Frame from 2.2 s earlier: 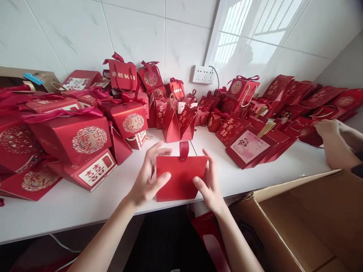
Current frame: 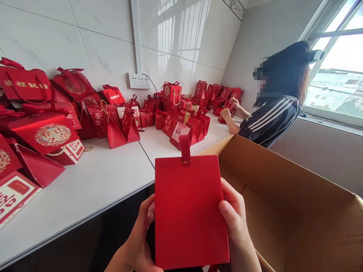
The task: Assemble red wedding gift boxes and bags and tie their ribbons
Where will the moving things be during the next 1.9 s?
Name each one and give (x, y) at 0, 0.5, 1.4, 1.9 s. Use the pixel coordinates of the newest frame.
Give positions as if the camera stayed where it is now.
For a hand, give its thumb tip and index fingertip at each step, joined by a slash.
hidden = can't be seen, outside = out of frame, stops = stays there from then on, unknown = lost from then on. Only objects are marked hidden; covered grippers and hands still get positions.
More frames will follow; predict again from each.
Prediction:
plain red gift box with red ribbon loop: (190, 212) (181, 217) (181, 220) (179, 220)
left hand: outside/(159, 198) (148, 185)/(148, 166) (172, 165)/(179, 154) (170, 156)/(169, 136)
right hand: (219, 201)/(203, 181) (208, 206)/(196, 184) (207, 209)/(196, 184) (207, 202)/(194, 184)

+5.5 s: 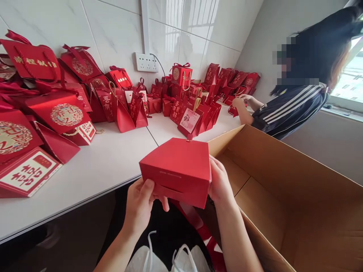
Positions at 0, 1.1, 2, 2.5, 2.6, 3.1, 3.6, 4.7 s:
plain red gift box with red ribbon loop: (178, 171) (193, 189) (195, 175) (205, 186) (205, 187) (203, 192) (205, 193) (203, 178)
right hand: (202, 155)/(199, 160) (219, 167)/(211, 167) (208, 161)/(200, 164) (215, 169)/(220, 183) (216, 171)/(221, 185) (218, 171)/(213, 183) (216, 176)/(217, 186) (236, 175)/(210, 175)

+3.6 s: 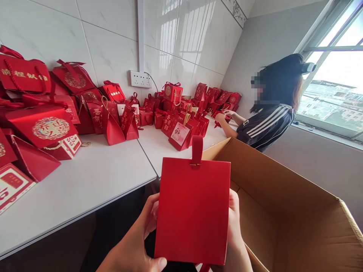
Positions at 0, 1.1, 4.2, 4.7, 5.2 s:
plain red gift box with red ribbon loop: (193, 210) (192, 194) hidden hidden hidden
red window gift box with gold strap: (113, 128) (113, 128) (113, 128) (110, 131) (119, 134)
left hand: (163, 258)/(168, 196) (162, 234)/(166, 182) unknown
right hand: (204, 192)/(205, 202) (221, 189)/(199, 190) unknown

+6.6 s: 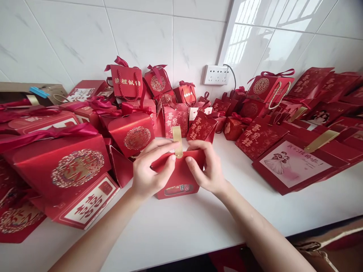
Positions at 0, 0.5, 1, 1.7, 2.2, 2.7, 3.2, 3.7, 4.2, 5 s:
red window gift box with gold strap: (177, 175) (178, 175) (178, 177) (200, 148) (193, 145) (191, 148) (193, 152) (193, 158) (192, 162) outside
left hand: (172, 153)/(181, 144) (171, 153)/(180, 144) (173, 151)/(180, 144) (188, 167)/(174, 143) (182, 165)/(163, 140) (165, 142)/(161, 153) (179, 170)/(180, 157) (185, 185)/(184, 164) (183, 187)/(184, 168) (313, 255)/(336, 235)
right hand: (189, 157)/(188, 148) (190, 155)/(187, 153) (184, 152)/(185, 159) (233, 130)/(225, 136) (221, 133)/(212, 131) (204, 131)/(194, 143) (221, 133)/(213, 146) (223, 135)/(216, 150) (221, 153)/(209, 154) unknown

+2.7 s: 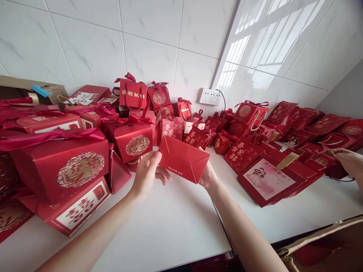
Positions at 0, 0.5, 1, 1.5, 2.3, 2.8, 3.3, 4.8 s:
red window gift box with gold strap: (183, 159) (187, 162) (188, 168) (187, 172) outside outside outside outside
left hand: (164, 151)/(159, 162) (174, 178)/(174, 166) (177, 193)/(177, 173) (176, 195)/(177, 177) (271, 242)/(286, 227) (268, 250)/(294, 241) (261, 239)/(293, 239) (282, 263)/(247, 190)
right hand: (198, 145)/(188, 154) (212, 148)/(205, 158) (213, 150)/(207, 162) (211, 164)/(201, 165) outside/(264, 261) outside/(261, 262) outside/(262, 262) outside

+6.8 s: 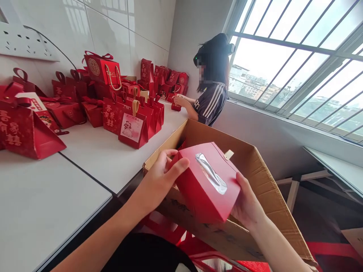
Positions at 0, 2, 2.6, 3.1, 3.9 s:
red gift box with gold characters and floral print: (28, 132) (28, 132) (21, 146) outside outside
left hand: (187, 159)/(179, 154) (103, 190)/(106, 180) outside outside outside
right hand: (229, 171)/(217, 169) (146, 167)/(158, 162) outside/(25, 112) outside outside

